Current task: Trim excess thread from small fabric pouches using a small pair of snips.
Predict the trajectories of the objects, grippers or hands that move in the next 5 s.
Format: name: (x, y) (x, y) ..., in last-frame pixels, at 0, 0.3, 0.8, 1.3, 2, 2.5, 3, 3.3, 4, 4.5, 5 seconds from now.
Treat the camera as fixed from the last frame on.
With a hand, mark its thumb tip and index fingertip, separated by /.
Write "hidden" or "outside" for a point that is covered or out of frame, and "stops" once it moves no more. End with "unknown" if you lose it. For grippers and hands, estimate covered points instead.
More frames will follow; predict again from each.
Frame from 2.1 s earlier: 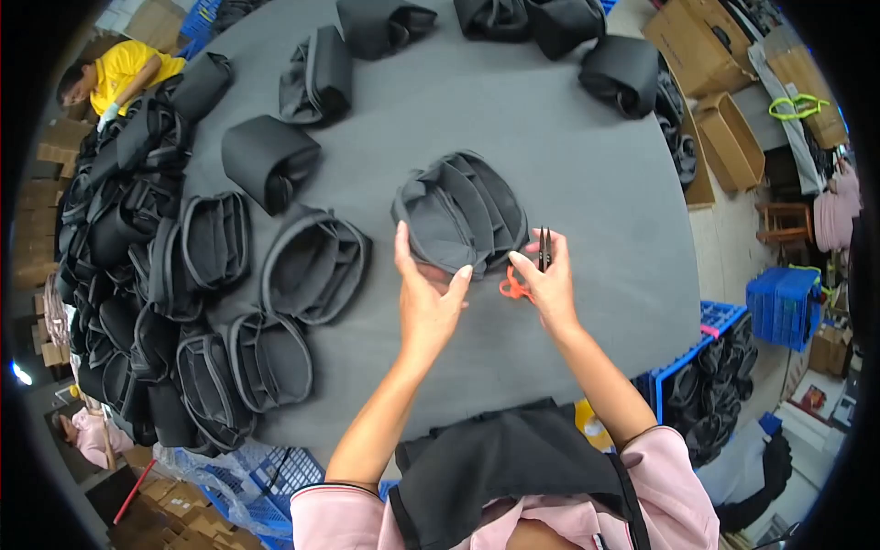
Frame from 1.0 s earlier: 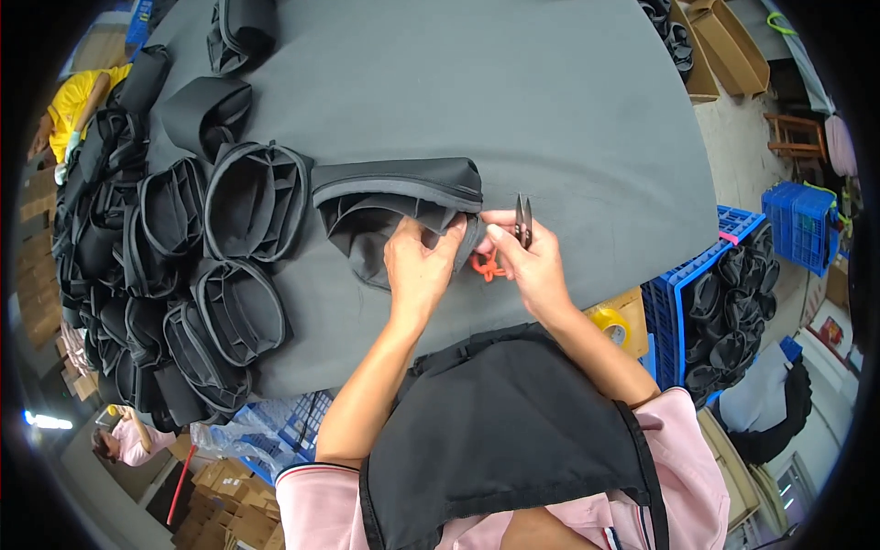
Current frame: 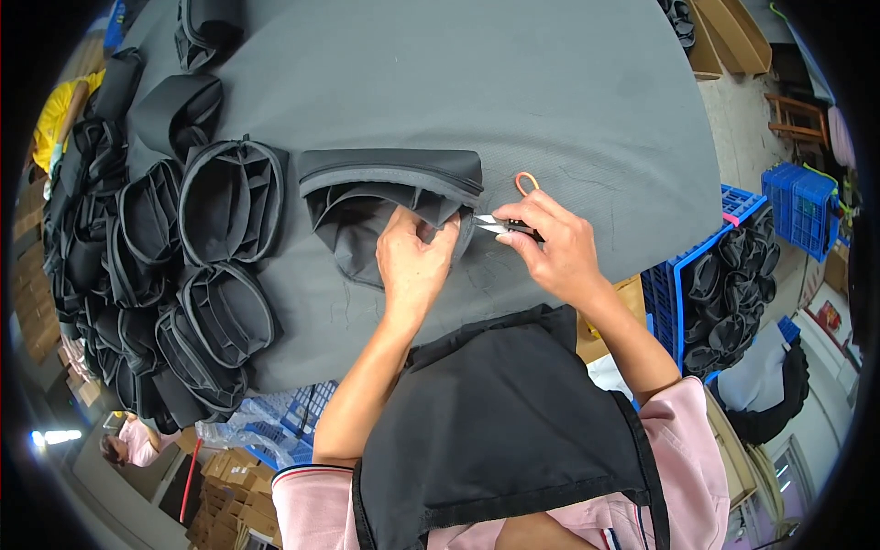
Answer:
black thread snips with orange loop: (509, 227) (505, 226) (500, 226) (504, 247) (489, 248) (489, 217) (510, 205) (528, 219) (506, 253) (513, 248) (507, 259)
black fabric pouch: (390, 210) (392, 210) (389, 209) (395, 193) (398, 191) (391, 189) (409, 210) (409, 226) (405, 225) (412, 245) (415, 254)
left hand: (453, 217)/(434, 216) (452, 220)/(433, 219) (451, 215)/(431, 220) (463, 197)/(432, 219) (468, 195)/(436, 215) (449, 254)/(431, 214) (476, 259)/(472, 262) (486, 270)/(477, 250) (476, 260)/(472, 245) (477, 238)/(464, 252) (457, 278)/(464, 254)
right hand: (507, 235)/(506, 216) (508, 234)/(511, 218) (506, 233)/(501, 214) (495, 254)/(497, 235) (487, 256)/(489, 236) (472, 223)/(459, 206) (490, 242)/(484, 233) (501, 219)/(508, 198) (511, 263)/(508, 242) (509, 259)/(504, 239) (497, 267)/(492, 247)

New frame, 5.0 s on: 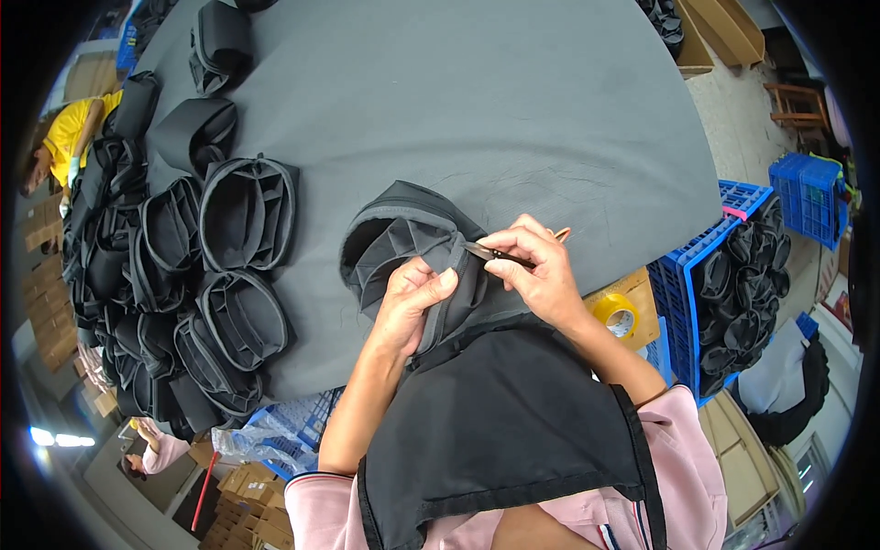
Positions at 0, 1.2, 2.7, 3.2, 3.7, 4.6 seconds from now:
black thread snips with orange loop: (499, 256) (496, 168) (506, 250) (512, 242) (502, 221) (492, 247)
black fabric pouch: (413, 254) (419, 247) (417, 248) (418, 244) (409, 237) (412, 239)
left hand: (452, 275)/(459, 254) (494, 221)/(465, 231) (479, 212)/(455, 225) (469, 205)/(455, 229) (454, 240)/(440, 235) (472, 227)/(454, 232)
right hand: (490, 264)/(484, 245) (475, 186)/(479, 190) (504, 255)/(508, 241) (488, 250)/(498, 232) (480, 236)/(484, 231) (502, 254)/(497, 238)

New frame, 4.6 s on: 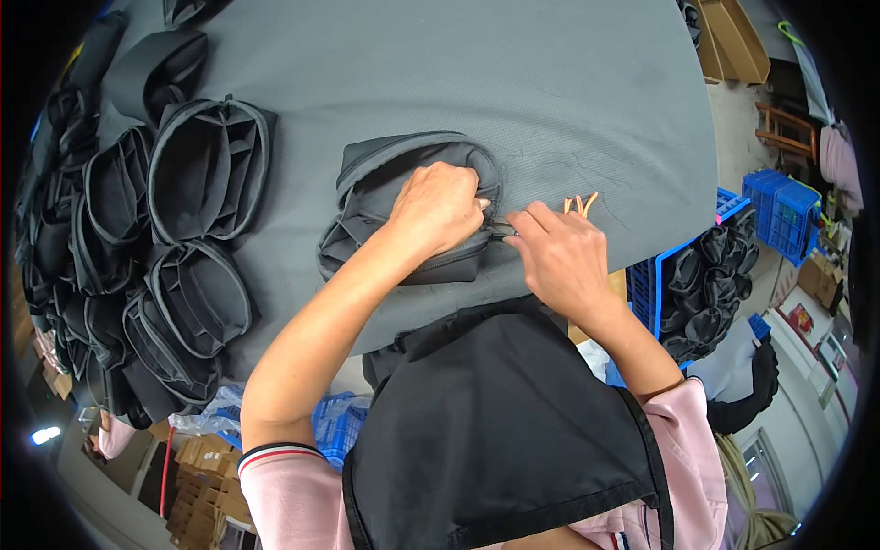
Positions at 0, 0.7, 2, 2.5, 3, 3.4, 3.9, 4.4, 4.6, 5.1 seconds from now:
black thread snips with orange loop: (507, 230) (502, 180) (519, 218) (554, 244) (534, 264) (561, 281) (582, 250) (567, 142) (568, 9) hidden
black fabric pouch: (408, 209) (406, 203) (426, 228) (426, 227) (421, 227) (438, 228) (129, 115) (97, 118) stops
black fabric pouch: (193, 10) (193, 10) (193, 10) (193, 10) (193, 10) (193, 10) (193, 10) (193, 10) (193, 10) outside
left hand: (482, 203)/(458, 205) (479, 214)/(453, 206) (511, 255)/(484, 243) (514, 244)/(482, 240) (482, 213)/(458, 235) (481, 228)/(465, 244) (34, 316)/(30, 305) (69, 157)/(81, 139) unknown
right hand: (516, 238)/(514, 221) (469, 188)/(493, 171) (534, 227)/(539, 207) (545, 246)/(556, 230) (521, 277)/(529, 251) (543, 284)/(557, 269) (543, 248)/(559, 217) (534, 131)/(514, 147) outside/(519, 19) unknown

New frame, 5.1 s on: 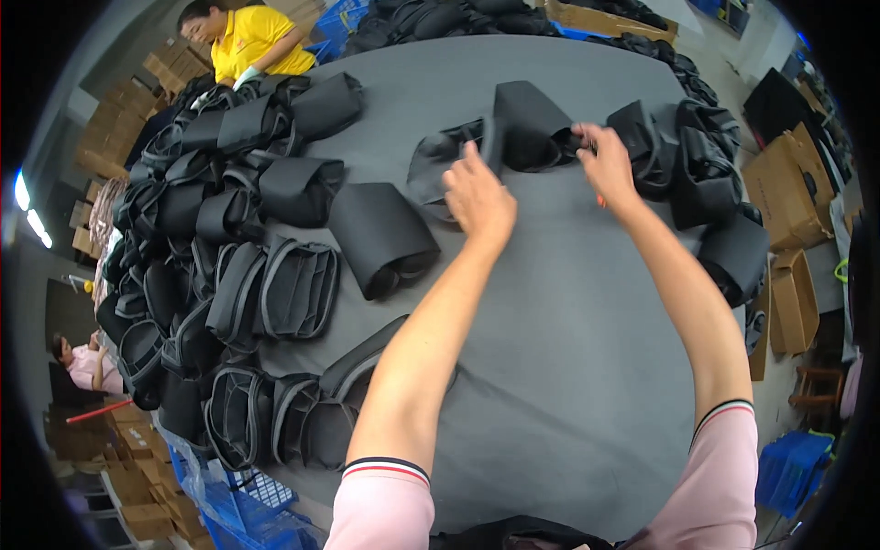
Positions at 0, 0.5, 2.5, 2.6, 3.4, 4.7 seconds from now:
black thread snips with orange loop: (587, 143) (595, 151) (530, 372) (535, 368) hidden (553, 490)
black fabric pouch: (454, 168) (533, 241) (525, 404) (529, 401) (545, 398) (469, 458)
black fabric pouch: (533, 126) (547, 156) (616, 264) stops
black fabric pouch: (377, 366) (377, 366) (396, 344) (399, 322) hidden hidden
left hand: (499, 190)/(469, 146) (569, 295)/(567, 259) (359, 322)/(351, 296) (351, 300)/(342, 281) (478, 402)/(453, 360) (521, 511)/(511, 484)
right hand: (586, 151)/(579, 132) (599, 154)/(591, 143) (519, 373)/(512, 368) (527, 373)/(518, 369) (584, 387)/(589, 383) (525, 494)/(530, 489)

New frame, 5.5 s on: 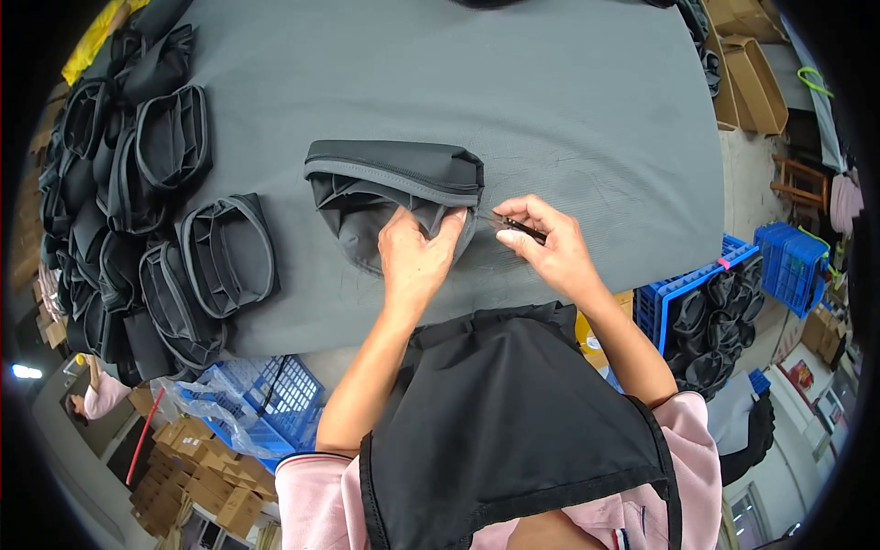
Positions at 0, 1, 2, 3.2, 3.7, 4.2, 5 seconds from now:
black thread snips with orange loop: (520, 228) (518, 220) (502, 244) (544, 214) (538, 198) (534, 210) (472, 236)
black fabric pouch: (395, 201) (397, 198) (407, 189) (426, 193) (416, 187) (408, 190) (399, 183)
left hand: (458, 211)/(442, 207) (458, 195)/(437, 206) (478, 183)/(440, 209) (485, 233)/(468, 209) (493, 248)/(464, 211) (464, 248)/(450, 223) (439, 251)/(388, 236)
right hand: (503, 233)/(501, 214) (509, 223)/(508, 208) (499, 250)/(500, 229) (521, 213)/(520, 209) (509, 204)/(509, 201) (504, 214)/(503, 200) (458, 232)/(444, 197)

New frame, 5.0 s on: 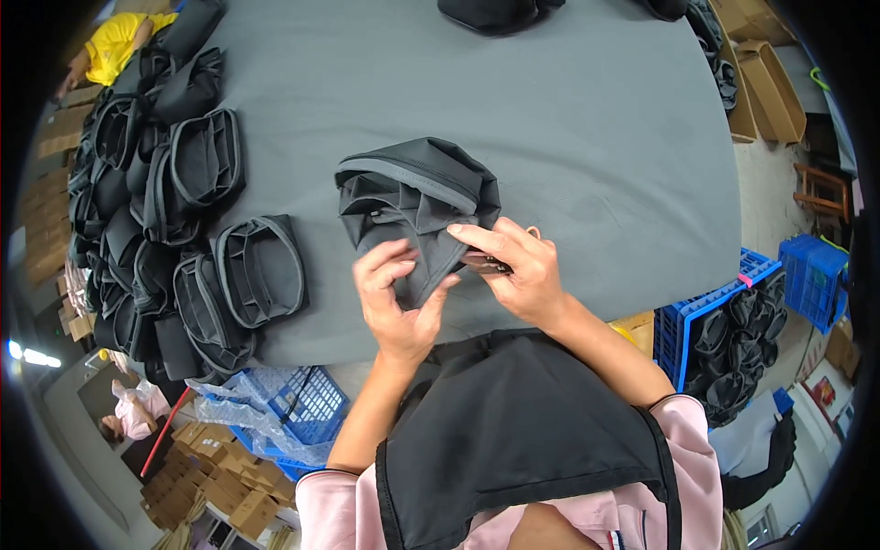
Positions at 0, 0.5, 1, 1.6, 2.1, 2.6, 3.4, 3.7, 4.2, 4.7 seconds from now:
black thread snips with orange loop: (485, 263) (472, 270) (514, 243) (525, 281) (512, 298) (523, 293) (552, 292) (533, 315) (543, 312) (532, 289)
black fabric pouch: (418, 213) (425, 222) (429, 255) (422, 274) (419, 283) (424, 285) (429, 279) (430, 272) (432, 281) (449, 286)
left hand: (455, 276)/(407, 263) (448, 278)/(436, 264) (482, 324)/(477, 309) (487, 320)/(458, 340) (466, 299)/(468, 322) (483, 306)/(488, 308) (497, 272)/(485, 301) (491, 259)/(492, 283) (488, 269)/(496, 292) (500, 279)/(501, 297)
right hand: (474, 259)/(458, 227) (476, 263)/(469, 255) (484, 234)/(490, 241) (494, 290)/(485, 271) (501, 309)/(503, 283) (510, 298)/(513, 278) (536, 298)/(537, 284) (531, 323)/(534, 302) (538, 318)/(539, 298) (523, 296)/(525, 280)

